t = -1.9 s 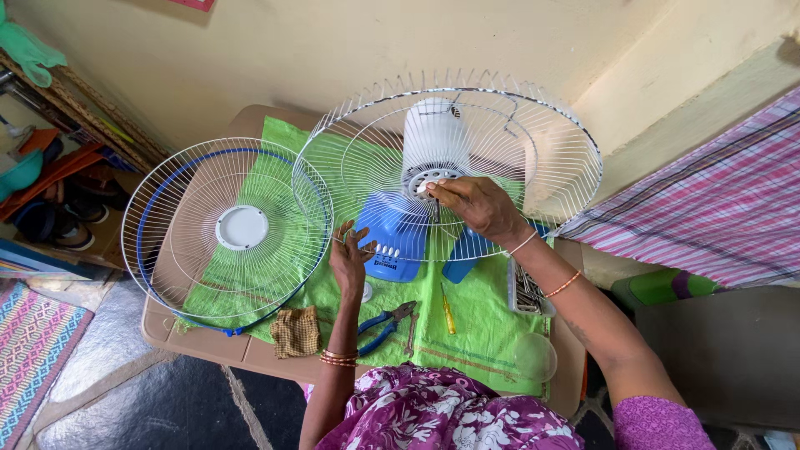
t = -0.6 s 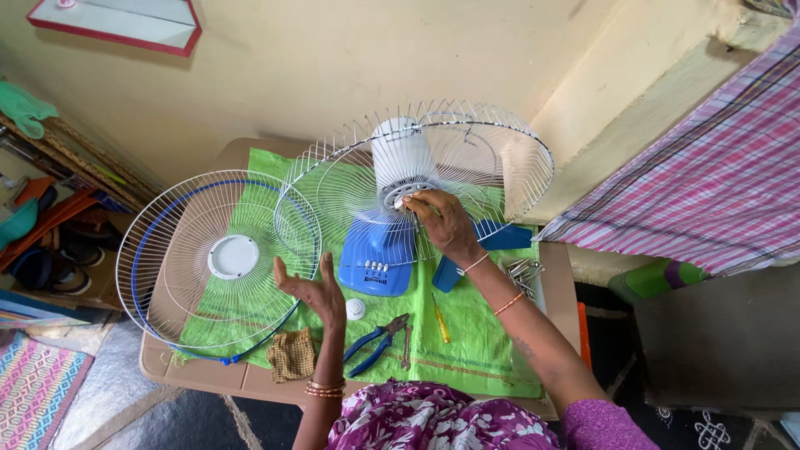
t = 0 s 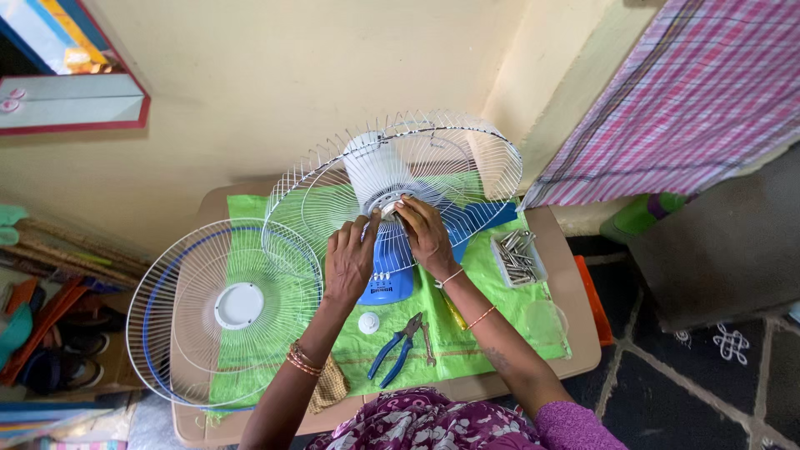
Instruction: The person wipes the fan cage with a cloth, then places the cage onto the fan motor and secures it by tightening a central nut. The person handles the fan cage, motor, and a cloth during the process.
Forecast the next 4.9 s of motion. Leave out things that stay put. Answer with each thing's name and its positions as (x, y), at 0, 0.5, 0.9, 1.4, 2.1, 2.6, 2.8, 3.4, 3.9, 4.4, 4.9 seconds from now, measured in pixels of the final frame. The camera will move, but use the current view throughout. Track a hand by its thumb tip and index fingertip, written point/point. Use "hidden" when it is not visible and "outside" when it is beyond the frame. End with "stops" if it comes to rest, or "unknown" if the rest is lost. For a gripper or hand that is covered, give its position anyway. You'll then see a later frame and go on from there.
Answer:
left hand: (362, 243)/(374, 210) (372, 223)/(384, 193) (375, 222)/(376, 180) stops
right hand: (404, 220)/(398, 201) (389, 227)/(406, 203) (388, 227)/(399, 202) (383, 228)/(398, 220) (377, 239)/(378, 231) (390, 233)/(400, 214) (376, 242)/(387, 227) (382, 242)/(388, 225) (392, 237)/(400, 211) (391, 237)/(406, 211) (387, 244)/(399, 225)

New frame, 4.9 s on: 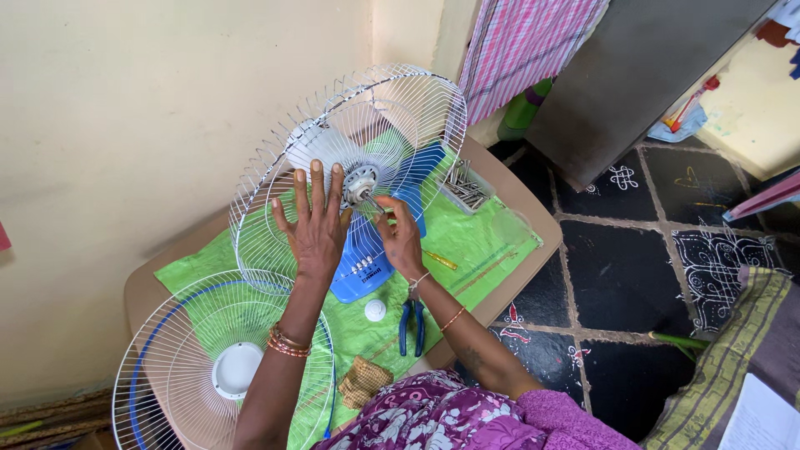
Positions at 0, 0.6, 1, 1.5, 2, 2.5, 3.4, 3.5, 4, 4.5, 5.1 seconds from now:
right hand: (374, 219)/(375, 196) (370, 220)/(379, 185) (354, 204)/(354, 182) (351, 198)/(372, 178) (357, 206)/(373, 173) (357, 206)/(364, 174) (351, 210)/(372, 179) (353, 207)/(359, 179) (349, 198)/(372, 182) (362, 210)/(371, 181) (376, 201)/(376, 188)

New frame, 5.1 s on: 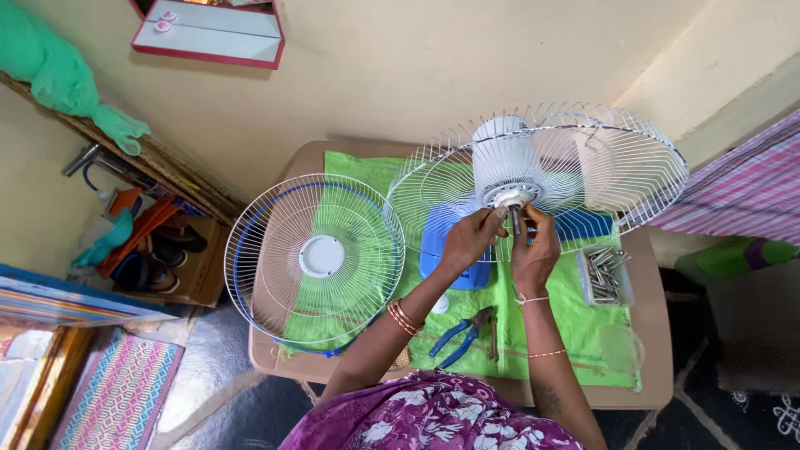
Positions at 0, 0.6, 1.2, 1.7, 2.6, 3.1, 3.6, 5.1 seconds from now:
blue-handled pliers: (464, 334) (464, 334) (464, 334) (464, 334) (476, 343) (474, 331) (476, 332) (492, 328)
left hand: (502, 213)/(501, 220) (505, 217)/(494, 211) (534, 210)/(507, 206) (519, 215)/(508, 194) (471, 322)/(464, 312) (477, 351)/(462, 340) (482, 361)/(463, 355) (473, 348)/(468, 332)
right hand: (520, 217)/(530, 207) (537, 220)/(543, 200) (546, 209)/(541, 191) (568, 222)/(568, 198) (501, 348)/(498, 331) (502, 339)/(514, 333) (633, 333)/(634, 329) (529, 326)/(536, 302)

